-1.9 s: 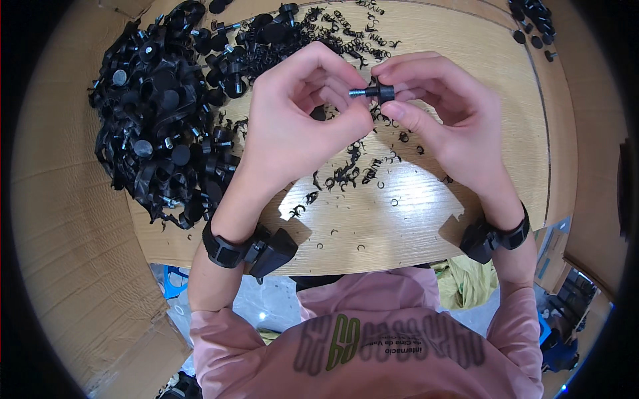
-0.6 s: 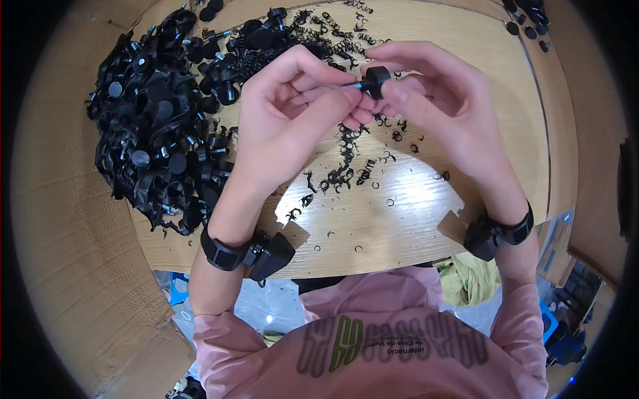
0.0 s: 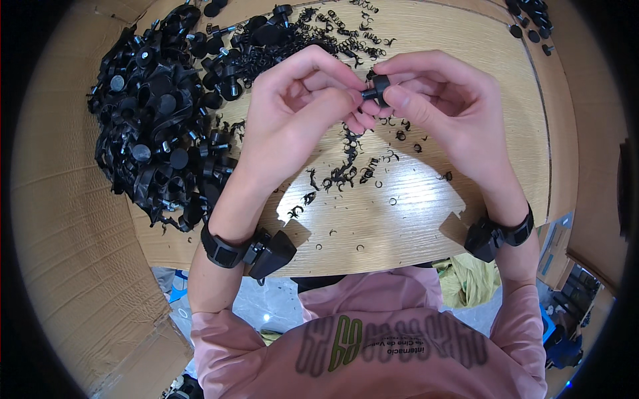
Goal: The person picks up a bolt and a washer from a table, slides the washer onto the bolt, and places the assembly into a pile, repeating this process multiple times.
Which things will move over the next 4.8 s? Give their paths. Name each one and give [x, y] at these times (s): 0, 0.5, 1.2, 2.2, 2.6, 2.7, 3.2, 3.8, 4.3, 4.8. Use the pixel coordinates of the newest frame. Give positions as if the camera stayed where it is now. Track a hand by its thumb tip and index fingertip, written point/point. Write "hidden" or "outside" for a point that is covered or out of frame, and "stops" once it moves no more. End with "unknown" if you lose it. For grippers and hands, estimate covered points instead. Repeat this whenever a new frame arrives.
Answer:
black rubber-headed bolt: [375, 92] [371, 94] [373, 93] [377, 89] [387, 82] [382, 78] [376, 79] [375, 73] [432, 37] [392, 53]
thin black rubber scrap: hidden hidden hidden hidden [363, 80] [357, 78] [325, 55] hidden hidden hidden
left hand: [350, 93]/[360, 82] [353, 102]/[356, 90] [359, 107]/[353, 89] [361, 106]/[358, 82] [346, 89]/[351, 63] [341, 86]/[345, 62] [313, 62]/[315, 42] [365, 93]/[364, 68] [278, 46]/[275, 41] [339, 62]/[339, 37]
right hand: [395, 96]/[381, 68] [385, 101]/[378, 77] [393, 88]/[379, 74] [402, 82]/[385, 71] [405, 88]/[390, 70] [397, 88]/[389, 65] [393, 95]/[386, 72] [395, 93]/[386, 56] [444, 51]/[437, 25] [408, 71]/[407, 39]

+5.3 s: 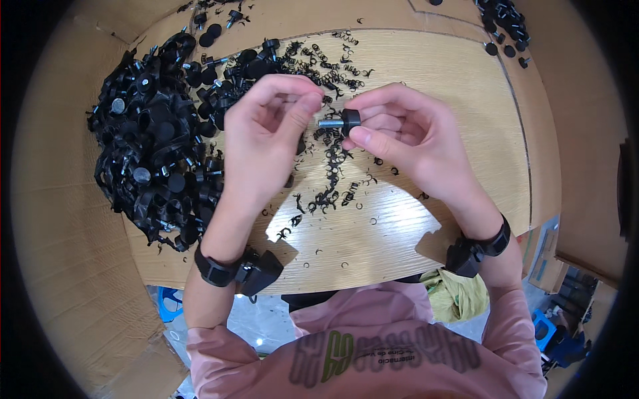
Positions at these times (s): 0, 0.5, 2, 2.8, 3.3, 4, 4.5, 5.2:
black rubber-headed bolt: [342, 123] [359, 105] hidden hidden hidden hidden hidden hidden
black rubber-headed bolt: hidden hidden [303, 129] [349, 107] [349, 107] [345, 124] [347, 113] [364, 93]
left hand: [317, 100]/[321, 95] [321, 101]/[328, 93] [297, 131]/[289, 115] [328, 120]/[334, 99] [331, 120]/[331, 95] [323, 130]/[331, 112] [335, 129]/[336, 106] [323, 117]/[326, 100]
right hand: [361, 135]/[355, 109] [375, 118]/[365, 92] [345, 139]/[344, 115] [355, 126]/[360, 94] [361, 127]/[360, 92] [357, 140]/[354, 102] [360, 134]/[358, 93] [370, 119]/[375, 80]

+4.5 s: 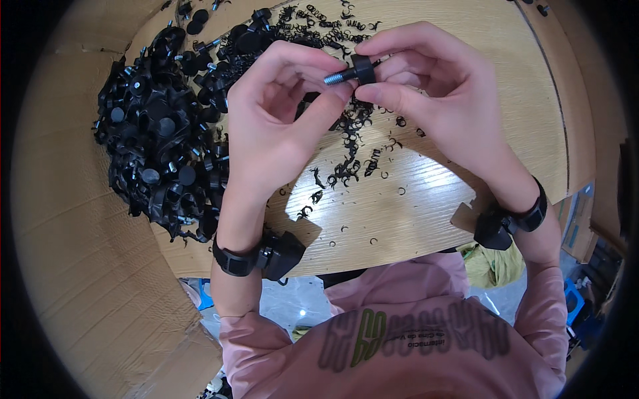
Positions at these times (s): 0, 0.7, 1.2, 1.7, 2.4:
black rubber-headed bolt: [353, 72] [370, 47] [368, 48] [372, 61] [404, 26]
left hand: [343, 92]/[339, 66] [327, 80]/[326, 60] [331, 77]/[320, 47] [321, 71]/[328, 56] [285, 52]/[281, 35]
right hand: [373, 95]/[363, 48] [381, 76]/[381, 30] [382, 70]/[381, 32] [383, 83]/[377, 47] [421, 34]/[409, 9]

